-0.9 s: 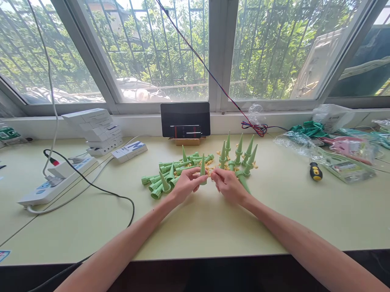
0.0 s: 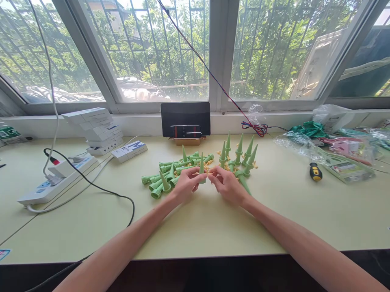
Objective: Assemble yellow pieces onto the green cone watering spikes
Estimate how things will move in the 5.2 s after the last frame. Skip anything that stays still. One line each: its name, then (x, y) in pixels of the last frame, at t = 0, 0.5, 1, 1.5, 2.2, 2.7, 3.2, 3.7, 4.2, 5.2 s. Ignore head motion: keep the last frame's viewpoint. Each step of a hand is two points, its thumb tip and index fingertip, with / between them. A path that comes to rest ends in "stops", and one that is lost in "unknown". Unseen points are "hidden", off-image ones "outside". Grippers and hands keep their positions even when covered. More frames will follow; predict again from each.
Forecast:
right hand: (209, 175)/(210, 180) (210, 177)/(212, 182) (211, 176)/(214, 185) (210, 174)/(216, 186) (210, 175)/(211, 179) stops

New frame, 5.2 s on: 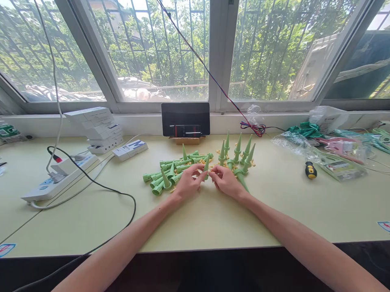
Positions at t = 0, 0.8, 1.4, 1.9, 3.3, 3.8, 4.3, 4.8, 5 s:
green cone watering spike: (206, 168) (202, 168) (203, 169) (202, 169) (214, 173) stops
left hand: (209, 173)/(208, 170) (209, 173)/(208, 173) (209, 176)/(209, 174) (209, 175)/(209, 174) (208, 174)/(209, 173) (208, 175)/(210, 175) (209, 178)/(212, 178) (208, 182)/(209, 184) (203, 183)/(205, 187)
right hand: (208, 172)/(212, 177) (207, 174)/(209, 176) (208, 175)/(211, 180) (208, 174)/(210, 178) (216, 165)/(217, 170) (216, 168)/(218, 171) (215, 169)/(218, 172) stops

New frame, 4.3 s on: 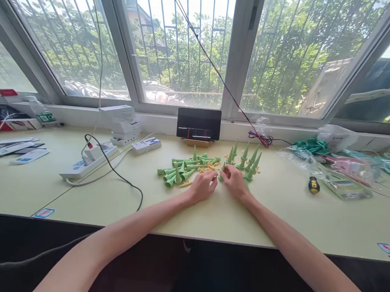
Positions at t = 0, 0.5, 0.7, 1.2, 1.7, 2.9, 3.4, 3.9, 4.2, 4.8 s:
left hand: (215, 178)/(218, 179) (214, 182)/(215, 184) (210, 182)/(211, 186) (208, 178)/(211, 180) (212, 183)/(216, 185) (216, 186)/(223, 184) (215, 185)/(221, 183) (215, 185)/(219, 187) (215, 186)/(219, 188) (213, 178)/(216, 181)
right hand: (222, 171)/(225, 174) (222, 172)/(225, 177) (221, 171)/(224, 176) (220, 171)/(221, 174) (221, 169)/(221, 173) (242, 178)/(244, 182) (220, 167)/(224, 168) (225, 165)/(230, 170) (226, 165)/(229, 170) (220, 188)/(222, 195)

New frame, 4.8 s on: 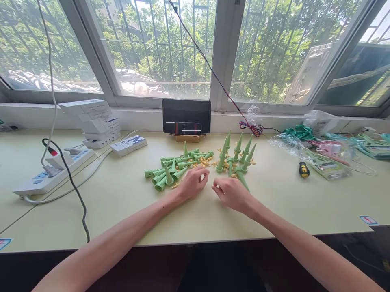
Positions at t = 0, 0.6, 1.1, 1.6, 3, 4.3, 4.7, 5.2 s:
left hand: (207, 176)/(210, 178) (199, 166)/(202, 166) (201, 168)/(203, 168) (199, 168)/(202, 165) (190, 170)/(198, 169) (202, 165)/(201, 167) (201, 164)/(198, 171) (201, 165)/(194, 174)
right hand: (216, 186)/(218, 192) (201, 179)/(202, 185) (229, 161)/(229, 167) (228, 167)/(228, 169) (211, 175)/(211, 179) (206, 169)/(207, 175) (203, 172)/(204, 174) (204, 176)/(198, 168)

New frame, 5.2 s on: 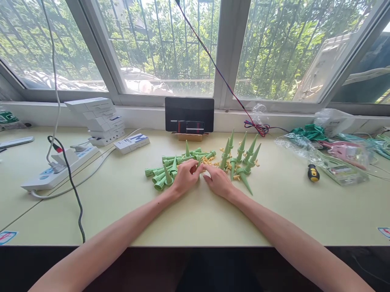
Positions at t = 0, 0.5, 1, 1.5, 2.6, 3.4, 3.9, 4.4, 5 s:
left hand: (202, 164)/(195, 174) (202, 166)/(196, 173) (202, 166)/(196, 174) (206, 169)/(199, 176) (206, 170)/(199, 176) (200, 161)/(198, 168) (201, 162)/(201, 162) stops
right hand: (206, 176)/(199, 168) (205, 176)/(200, 172) (208, 175)/(205, 174) (208, 174)/(204, 169) (206, 174)/(208, 174) (208, 168)/(210, 169) (210, 167)/(210, 170) (210, 167)/(210, 168) (208, 170)/(208, 168)

